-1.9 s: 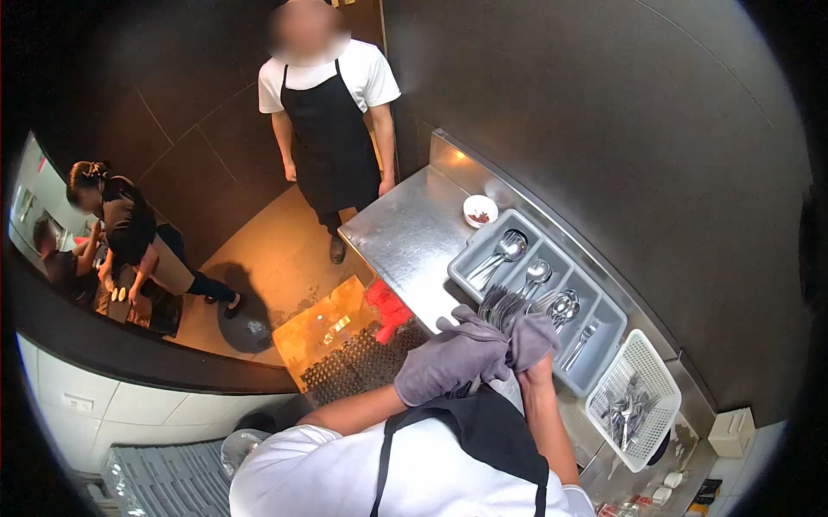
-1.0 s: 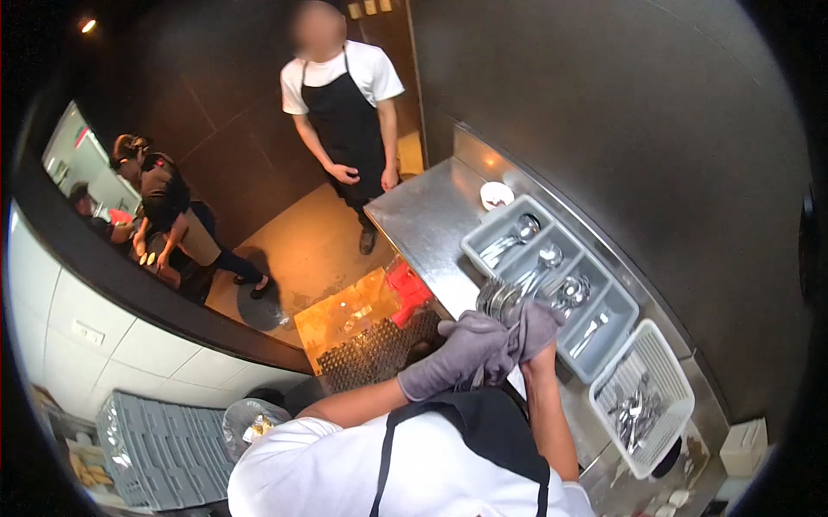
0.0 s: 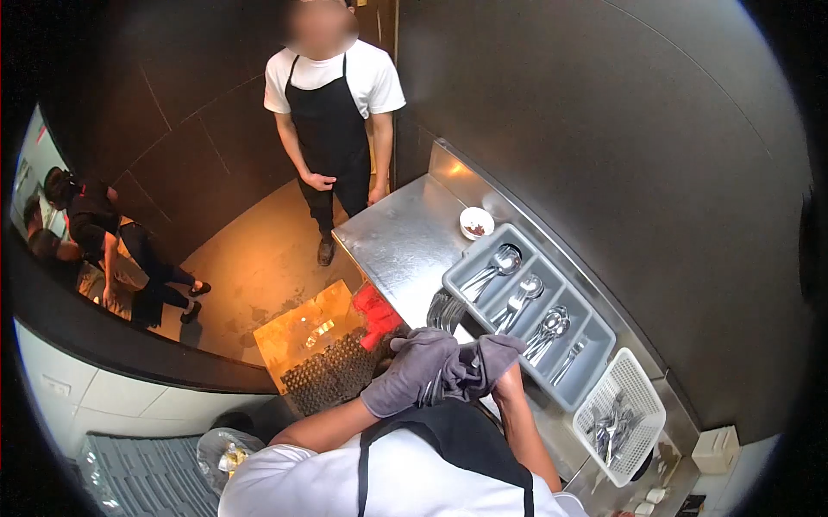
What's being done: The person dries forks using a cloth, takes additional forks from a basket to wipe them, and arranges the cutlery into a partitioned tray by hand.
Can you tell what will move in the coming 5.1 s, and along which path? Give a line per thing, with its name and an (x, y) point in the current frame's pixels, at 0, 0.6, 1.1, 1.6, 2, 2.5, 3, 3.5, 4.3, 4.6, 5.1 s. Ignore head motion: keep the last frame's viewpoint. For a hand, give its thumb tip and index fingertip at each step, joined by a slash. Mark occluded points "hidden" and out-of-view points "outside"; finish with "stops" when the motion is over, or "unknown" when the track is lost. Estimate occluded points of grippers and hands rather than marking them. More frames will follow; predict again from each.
gray-purple cloth: (444, 370) (465, 369) (478, 370) (475, 380) (469, 379) (471, 379) (489, 384) (498, 401) (460, 365) (475, 364) (505, 382)
bunch of steel forks: (442, 318) (471, 333) (466, 329) (467, 338) (469, 335) (472, 334) (481, 346) (499, 363) (476, 339) (487, 340) (517, 359)
steel fork: hidden hidden hidden (515, 384) (513, 395) (514, 397) (510, 399) (545, 381) (523, 300) stops
left hand: (447, 365)/(442, 357) (476, 365)/(477, 361) (490, 362)/(485, 361) (476, 370)/(471, 367) (472, 363)/(471, 363) (475, 369)/(474, 364) (482, 347)/(483, 358) (506, 389)/(502, 387) (476, 369)/(480, 366) (479, 373)/(480, 371) (497, 391)/(494, 391)
right hand: (484, 341)/(476, 351) (514, 355)/(508, 355) (532, 356)/(518, 354) (527, 367)/(516, 365) (521, 377)/(510, 375) (525, 372)/(509, 373) (527, 381)/(520, 380) (538, 400)/(530, 405) (488, 344)/(502, 329) (517, 340)/(523, 335) (543, 361)/(547, 364)

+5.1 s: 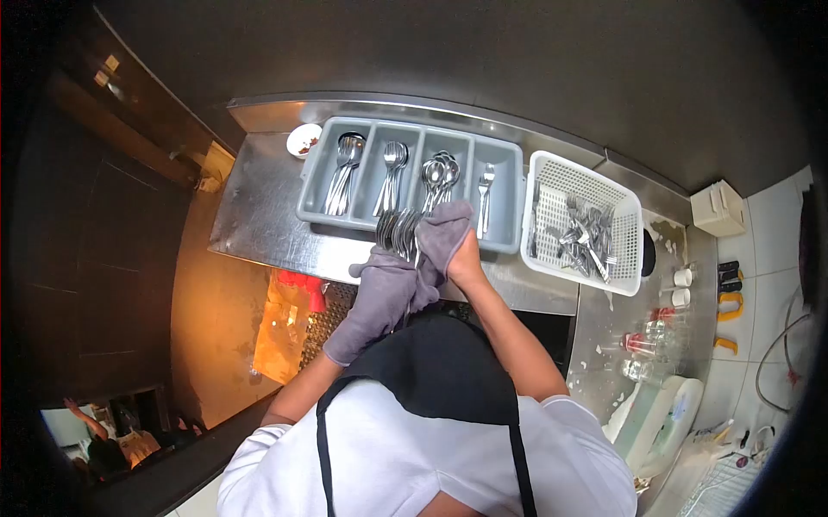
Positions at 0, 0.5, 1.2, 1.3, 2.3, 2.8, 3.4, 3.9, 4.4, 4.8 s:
gray-purple cloth: (399, 274) (436, 291) (432, 291) (423, 286) (402, 286) (393, 279) (365, 290) (371, 288) (435, 282) (428, 283)
bunch of steel forks: (400, 242) (430, 252) (427, 249) (424, 248) (406, 245) (384, 245) (349, 250) (357, 251) (395, 237) (431, 236)
left hand: (403, 285)/(398, 288) (420, 288)/(422, 286) (447, 293)/(440, 295) (438, 289)/(430, 298) (402, 284)/(405, 281) (378, 281)/(379, 288) (352, 281)/(353, 289) (384, 282)/(386, 281) (420, 277)/(423, 279) (439, 275)/(441, 271)
right hand: (420, 228)/(429, 228) (473, 238)/(466, 238) (452, 242)/(446, 244) (453, 231)/(450, 237) (431, 240)/(429, 236) (429, 208)/(433, 200) (374, 229)/(367, 234) (385, 249)/(380, 240) (503, 249)/(472, 232) (473, 243)/(462, 236)

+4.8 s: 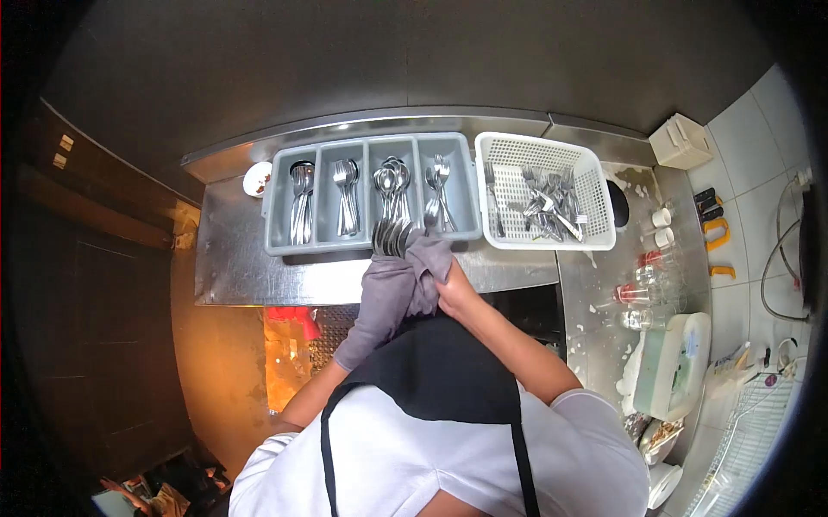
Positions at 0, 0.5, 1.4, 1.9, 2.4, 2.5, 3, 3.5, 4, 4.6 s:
gray-purple cloth: (399, 287) (392, 287) (398, 284) (389, 289) (359, 298) (356, 294) (331, 312) (370, 282) (346, 298) (346, 306)
bunch of steel forks: (391, 242) (386, 241) (385, 245) (386, 253) (345, 260) (341, 265) (316, 276) (341, 249) (324, 266) (335, 261)
left hand: (407, 277)/(408, 272) (394, 280)/(392, 280) (405, 281)/(405, 277) (402, 301)/(392, 296) (362, 297)/(362, 300) (363, 299)/(361, 300) (358, 303)/(351, 305) (381, 293)/(374, 293) (352, 291)/(354, 290) (365, 302)/(364, 296)
right hand: (432, 239)/(420, 235) (405, 247)/(397, 242) (422, 234)/(415, 232) (412, 234)/(407, 227) (379, 230)/(369, 231) (371, 227)/(360, 228) (343, 263)/(338, 262) (404, 224)/(394, 224) (349, 237)/(343, 243) (351, 268)/(347, 266)

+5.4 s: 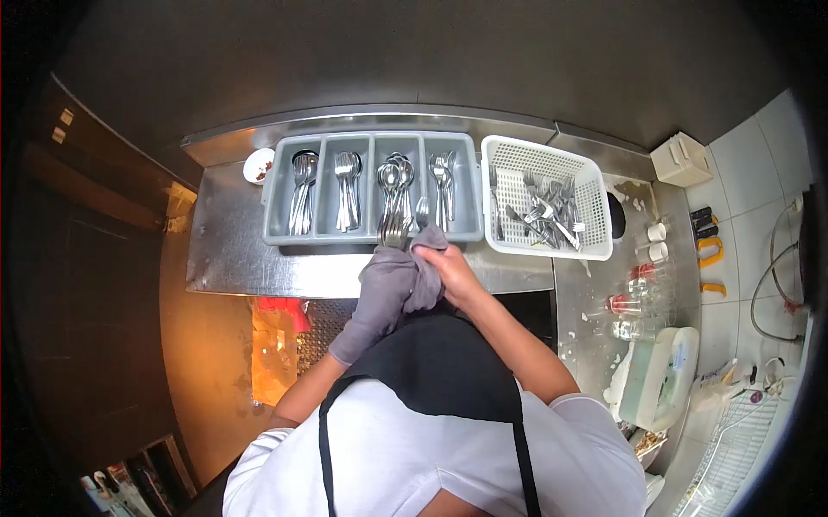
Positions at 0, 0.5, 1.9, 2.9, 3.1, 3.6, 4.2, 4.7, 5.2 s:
gray-purple cloth: (395, 284) (396, 276) (403, 284) (412, 275) (406, 278) (396, 284) (397, 271) (364, 286) (348, 297)
bunch of steel forks: (393, 234) (370, 245) (400, 253) (398, 244) (389, 238) (383, 248) (378, 245) (333, 249) (333, 260)
left hand: (410, 279)/(411, 277) (379, 251)/(385, 256) (411, 297)/(404, 296) (417, 272)/(410, 272) (409, 271)/(409, 265) (391, 278)/(392, 275) (388, 284)/(391, 276) (357, 280)/(358, 278) (342, 284)/(339, 286)
right hand: (424, 239)/(417, 236) (475, 222)/(452, 212) (432, 239)/(432, 230) (420, 263)/(424, 257) (407, 254)/(411, 253) (404, 264)/(407, 257) (412, 227)/(415, 227) (367, 254)/(368, 255) (353, 276)/(353, 274)

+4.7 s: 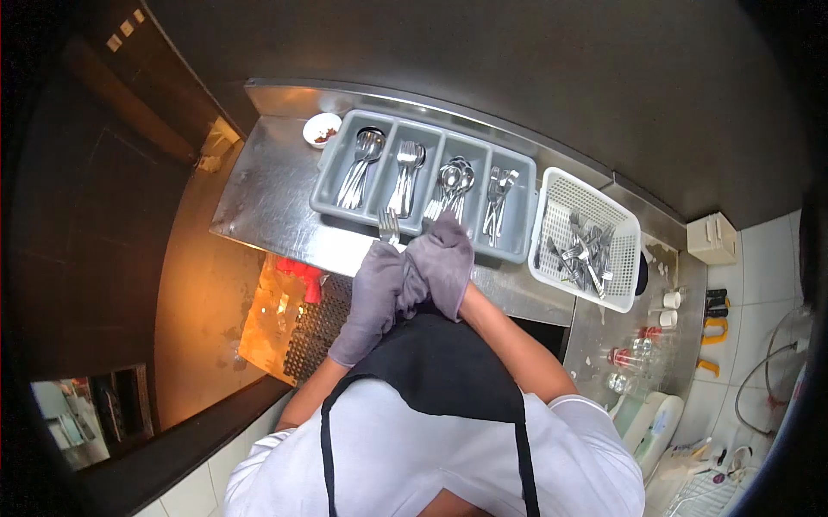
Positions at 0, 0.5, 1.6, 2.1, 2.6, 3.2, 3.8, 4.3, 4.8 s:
gray-purple cloth: (408, 278) (389, 284) (388, 270) (413, 277) (414, 270) (397, 269) (404, 285) (390, 265) (301, 309)
bunch of steel forks: (391, 234) (386, 244) (376, 239) (411, 248) (409, 237) (386, 237) hidden hidden hidden
left hand: (407, 271)/(408, 270) (389, 270)/(384, 271) (373, 269)/(372, 271) (407, 276)/(403, 272) (409, 273)/(405, 269) (393, 272)/(390, 272) (414, 279)/(412, 275) (378, 263)/(379, 266) (278, 255)/(264, 227)
right hand: (416, 247)/(416, 249) (400, 266)/(400, 263) (406, 231)/(409, 222) (441, 226)/(441, 225) (433, 223)/(427, 221) (396, 232)/(402, 230) (419, 243)/(422, 241) (401, 207)/(403, 209) (531, 265)/(530, 262)

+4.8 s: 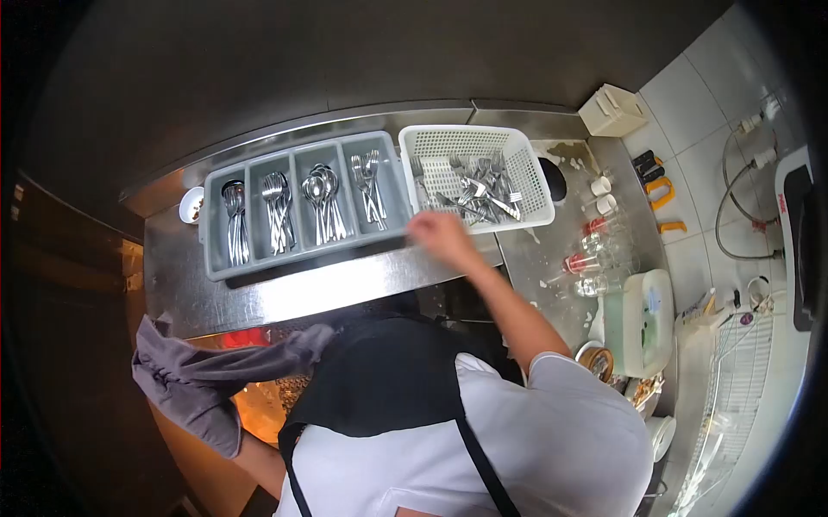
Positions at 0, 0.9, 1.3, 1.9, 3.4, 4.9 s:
gray-purple cloth: (207, 375) (351, 345) (349, 345) (333, 340) (384, 239) (365, 294)
bunch of steel forks: (481, 194) (481, 194) (478, 191) (477, 121) (471, 127) (355, 263)
left hand: (165, 339)/(151, 321) (286, 344)/(288, 309) (290, 343)/(293, 308) (274, 334)/(280, 299) (416, 221)/(414, 203) (358, 243)/(370, 264)
right hand: (416, 229)/(415, 227) (498, 177)/(493, 173) (476, 176)/(474, 168) (477, 138)/(481, 135) (464, 151)/(466, 153) (459, 200)/(457, 195)

